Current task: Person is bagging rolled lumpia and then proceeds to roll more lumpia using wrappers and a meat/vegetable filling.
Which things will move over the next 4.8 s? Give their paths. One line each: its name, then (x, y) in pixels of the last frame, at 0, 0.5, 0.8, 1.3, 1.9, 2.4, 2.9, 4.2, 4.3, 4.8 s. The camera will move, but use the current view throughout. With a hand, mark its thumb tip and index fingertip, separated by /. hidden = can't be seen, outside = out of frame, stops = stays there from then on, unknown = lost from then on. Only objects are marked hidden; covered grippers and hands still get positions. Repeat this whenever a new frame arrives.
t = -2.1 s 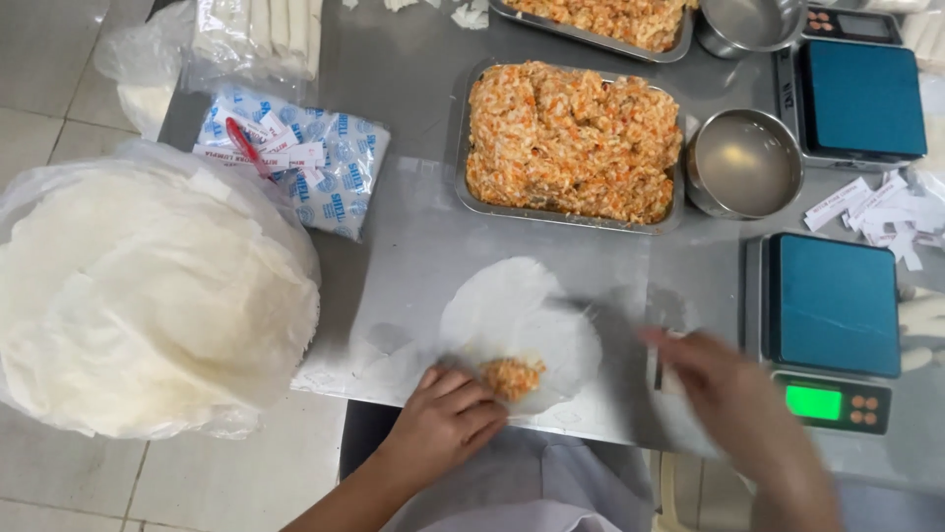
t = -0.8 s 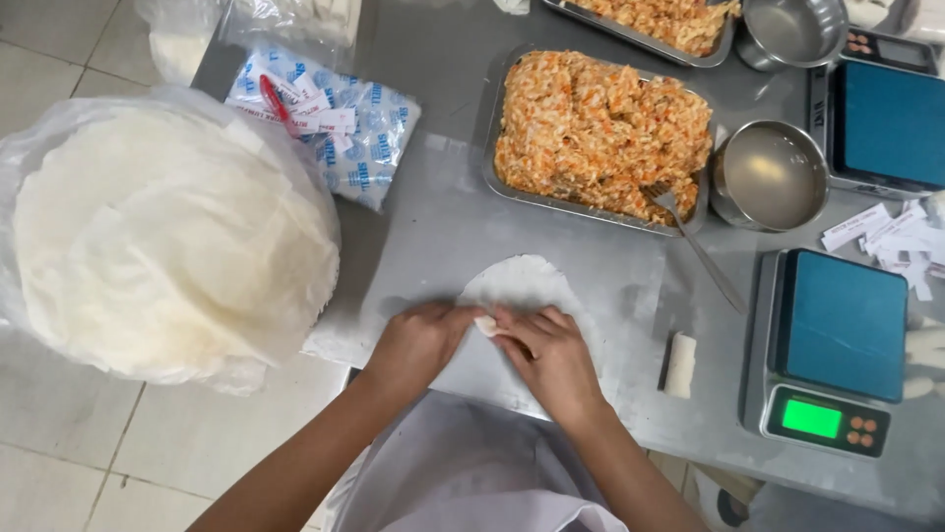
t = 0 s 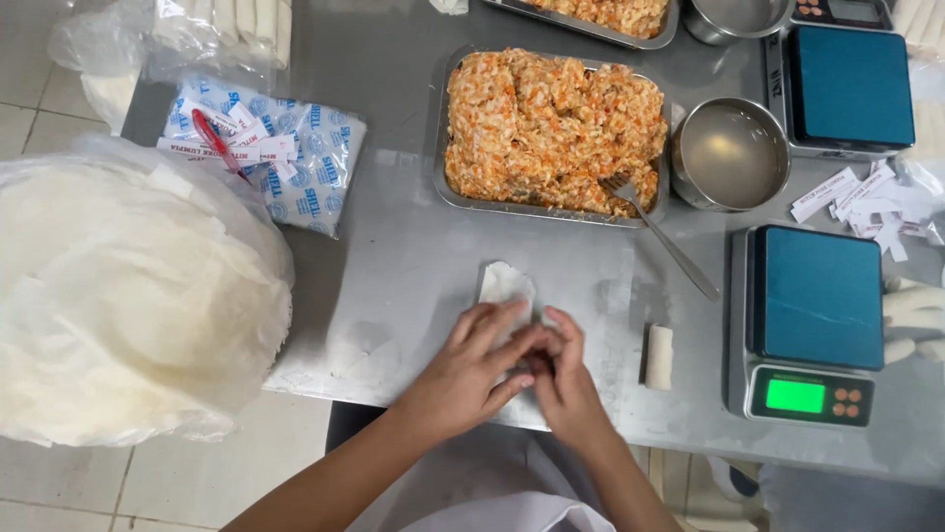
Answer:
lumpia wrapper with filling: (511, 313) (507, 312) (504, 355) (505, 362) (496, 342) (511, 329) (515, 391) (672, 302) stops
left hand: (528, 373)/(535, 323) (481, 357)/(516, 338) (490, 400)/(508, 389) (497, 397)/(495, 385) (494, 342)/(490, 340) (500, 324)/(500, 316) (457, 364)/(453, 327) (563, 388)/(554, 371) (564, 377)/(559, 375) (485, 345)/(490, 351)
right hand: (541, 364)/(548, 311) (688, 226)/(706, 206) (524, 410)/(501, 326) (500, 405)/(510, 379) (504, 361)/(505, 343) (536, 337)/(526, 320) (533, 405)/(531, 377) (574, 382)/(576, 344) (570, 385)/(577, 346) (582, 373)/(569, 356)

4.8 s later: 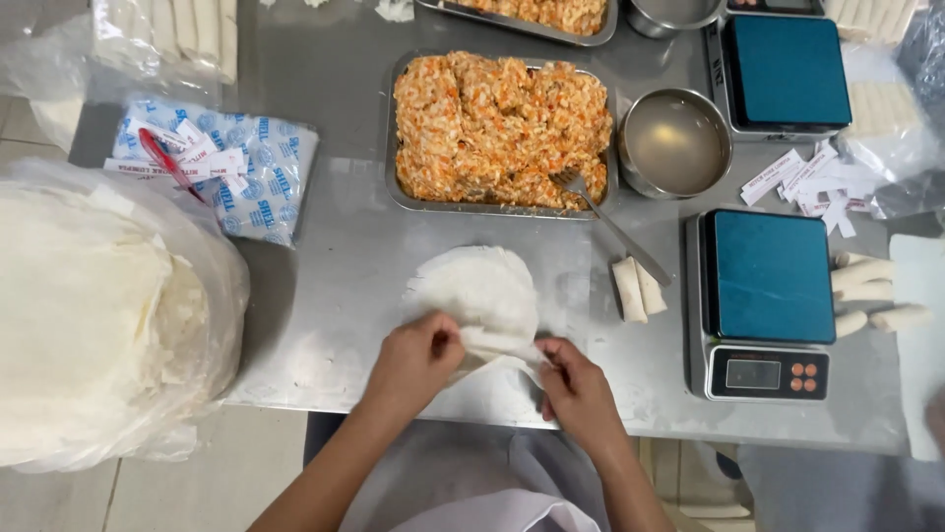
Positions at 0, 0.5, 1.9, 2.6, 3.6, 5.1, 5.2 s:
metal fork: (614, 228) (614, 228) (612, 235) (567, 203) (496, 331) (606, 242) (606, 242)
round lumpia wrapper: (475, 313) (494, 341) (506, 366) (506, 366) (452, 292) (453, 303) (463, 292)
left hand: (448, 346)/(453, 352) (546, 358)/(515, 308) unknown
right hand: (545, 368)/(532, 352) (533, 348)/(546, 327) (630, 282)/(636, 252) (605, 213)/(573, 199) (554, 361)/(526, 336) (422, 333)/(414, 309) (436, 328)/(425, 278)

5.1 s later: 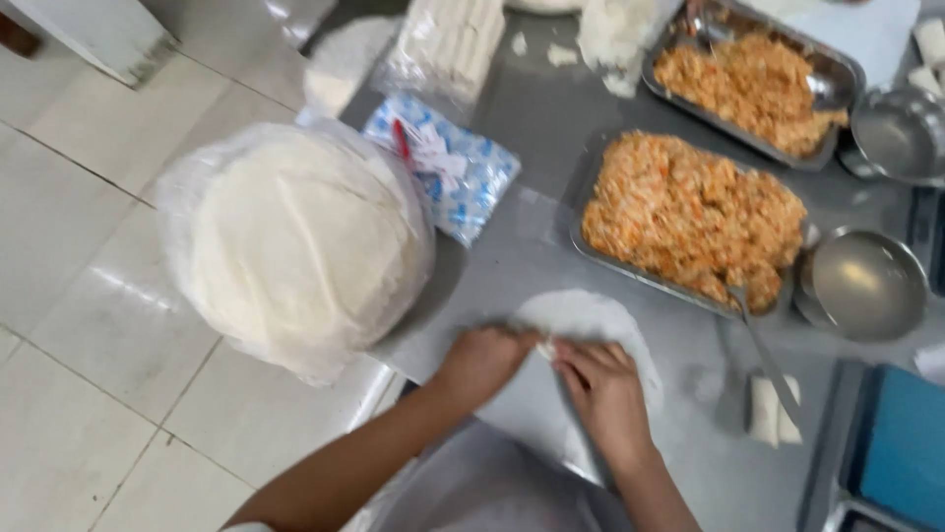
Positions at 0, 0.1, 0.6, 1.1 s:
round lumpia wrapper: (585, 347) (602, 341) stops
left hand: (525, 358)/(546, 344) (555, 358)/(576, 352) (582, 373)/(612, 352) (579, 370)/(599, 363)
right hand: (554, 364)/(556, 340) (563, 365)/(575, 317) (610, 382)/(613, 370) (820, 316)/(859, 289)

